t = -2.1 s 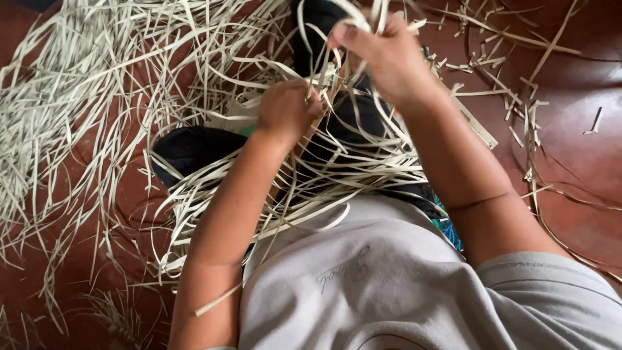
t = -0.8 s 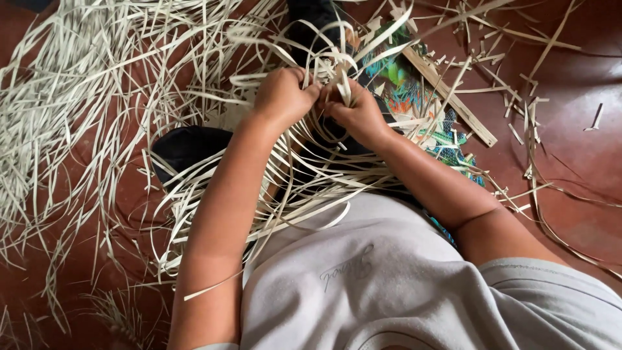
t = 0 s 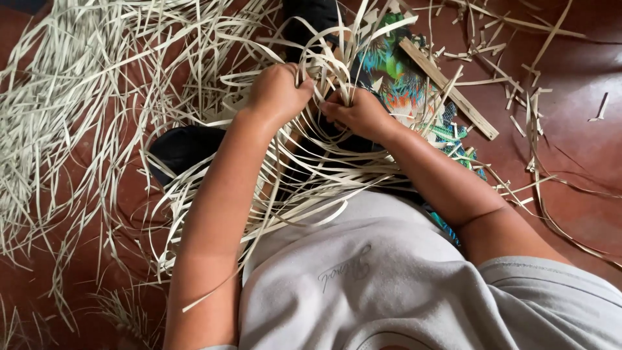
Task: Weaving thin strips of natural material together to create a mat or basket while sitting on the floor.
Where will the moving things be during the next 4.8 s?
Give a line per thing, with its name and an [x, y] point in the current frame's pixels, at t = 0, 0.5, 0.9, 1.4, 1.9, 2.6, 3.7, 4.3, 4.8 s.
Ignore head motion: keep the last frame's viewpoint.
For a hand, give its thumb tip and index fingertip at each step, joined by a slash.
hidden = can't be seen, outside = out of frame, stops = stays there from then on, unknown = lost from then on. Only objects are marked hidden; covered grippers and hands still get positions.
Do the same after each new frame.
left hand: [312, 85]/[300, 84] [312, 84]/[307, 88] [311, 81]/[307, 90] [309, 83]/[313, 91] [304, 88]/[309, 84] [314, 80]/[302, 81] [311, 69]/[289, 91] [316, 81]/[288, 99] [309, 81]/[297, 70]
right hand: [321, 105]/[329, 118] [329, 94]/[331, 98] [333, 13]/[332, 17] [361, 18]/[368, 17] [315, 90]/[308, 82] [329, 106]/[336, 86] [316, 23]/[302, 31] [380, 135]/[370, 117] [317, 75]/[313, 76]

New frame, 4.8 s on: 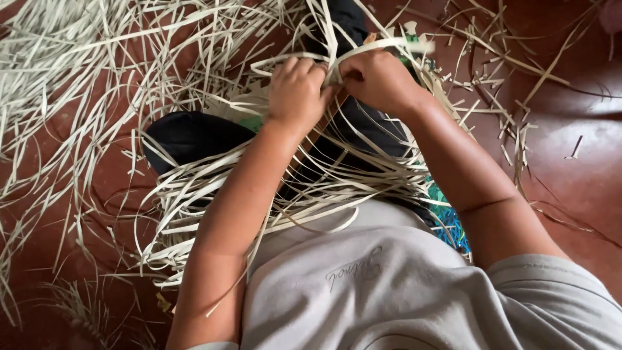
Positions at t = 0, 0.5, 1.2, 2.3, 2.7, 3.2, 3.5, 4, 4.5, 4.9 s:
pale strip weaving on a wooden stick: [303, 151] [299, 148] [297, 159] [303, 145] [297, 158] [292, 158] [290, 158] [287, 159] [293, 153] [291, 155]
left hand: [335, 86]/[324, 73] [342, 78]/[314, 64] [339, 124]/[315, 84] [305, 162]/[304, 160] [316, 108]/[308, 111] [301, 101]/[300, 108] [298, 101]/[297, 105] [308, 100]/[304, 109] [310, 106]/[311, 106] [313, 101]/[312, 100]
right hand: [344, 81]/[340, 81] [338, 70]/[347, 83] [316, 56]/[305, 60] [370, 73]/[367, 74] [334, 94]/[331, 90] [308, 99]/[308, 90] [307, 87]/[310, 82] [307, 114]/[311, 112] [364, 161]/[357, 151] [320, 112]/[322, 114]

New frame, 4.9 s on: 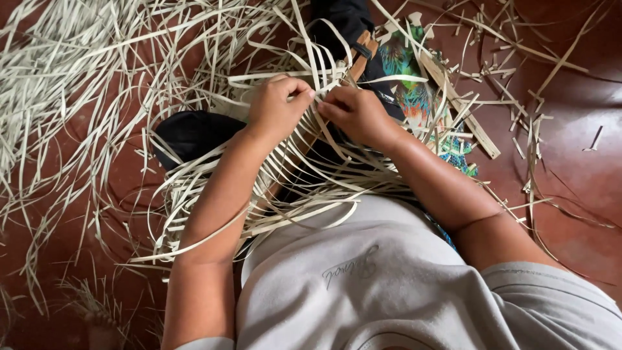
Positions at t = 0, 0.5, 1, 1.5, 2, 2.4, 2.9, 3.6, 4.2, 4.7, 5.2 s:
left hand: [311, 96]/[311, 95] [309, 99]/[306, 108] [315, 100]/[313, 104] [319, 93]/[318, 101] [323, 97]/[312, 102] [323, 94]/[326, 88] [324, 96]/[320, 102] [330, 90]/[327, 97] [327, 95]/[325, 98] [331, 91]/[323, 94] [329, 87]/[327, 90]
right hand: [319, 106]/[322, 108] [333, 24]/[342, 36] [323, 103]/[335, 99] [358, 78]/[359, 78] [333, 88]/[331, 93] [345, 43]/[350, 50] [327, 107]/[332, 107] [338, 108]/[340, 109] [348, 84]/[346, 93] [343, 52]/[345, 54] [340, 77]/[341, 74]

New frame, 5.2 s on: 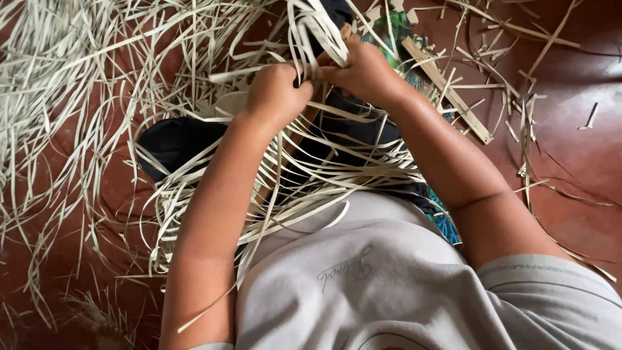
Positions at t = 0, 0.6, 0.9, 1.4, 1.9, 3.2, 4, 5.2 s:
left hand: [309, 85]/[308, 88] [314, 90]/[310, 96] [318, 81]/[308, 89] [318, 82]/[309, 90] [319, 81]/[307, 94] [308, 70]/[308, 90] [291, 27]/[294, 21] unknown
right hand: [319, 74]/[321, 70] [320, 103]/[321, 101] [335, 64]/[342, 63] [327, 81]/[340, 67] [338, 90]/[345, 82] [372, 62]/[363, 46] [339, 145]/[340, 106] [413, 101]/[404, 91]

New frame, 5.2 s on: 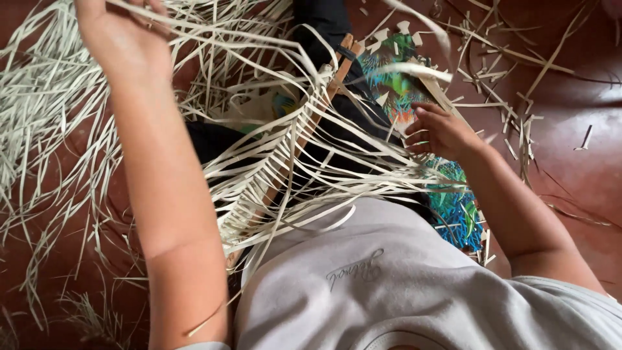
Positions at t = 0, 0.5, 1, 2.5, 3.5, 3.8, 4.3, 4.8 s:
pale strip weaving on a wooden stick: hidden [282, 159] [284, 169] [294, 170] [293, 154] [289, 157] [288, 161] [289, 162]
right hand: [417, 114]/[408, 106] [360, 71]/[352, 74] [326, 86]/[322, 92] [97, 158]/[105, 144] [305, 94]/[307, 81] [303, 90]/[313, 91] [309, 91]/[311, 85] [311, 90]/[316, 88]

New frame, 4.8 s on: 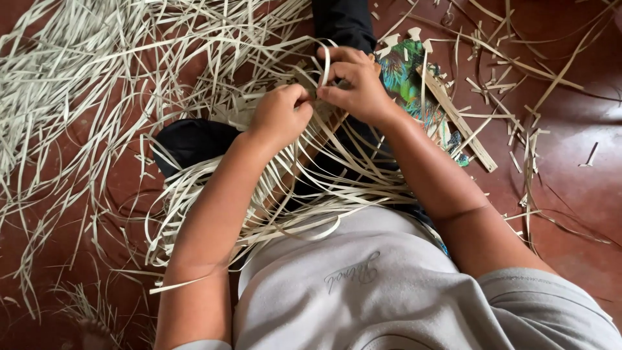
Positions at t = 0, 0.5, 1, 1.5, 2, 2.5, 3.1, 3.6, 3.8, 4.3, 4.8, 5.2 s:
left hand: [307, 104]/[308, 109] [316, 106]/[317, 112] [317, 107]/[318, 111] [319, 105]/[322, 101] [325, 107]/[323, 99] [328, 106]/[324, 104] [322, 103]/[322, 106] [329, 103]/[326, 104] [334, 105]/[327, 118] [335, 100]/[328, 106] [330, 92]/[322, 106] [336, 99]/[329, 107]
right hand: [321, 92]/[327, 91] [320, 128]/[324, 127] [341, 104]/[349, 100] [333, 103]/[333, 105] [336, 91]/[336, 99] [330, 123]/[336, 114] [350, 108]/[351, 99] [348, 90]/[347, 95] [380, 20]/[387, 39] [340, 81]/[346, 84] [369, 90]/[372, 83] [343, 116]/[345, 122]

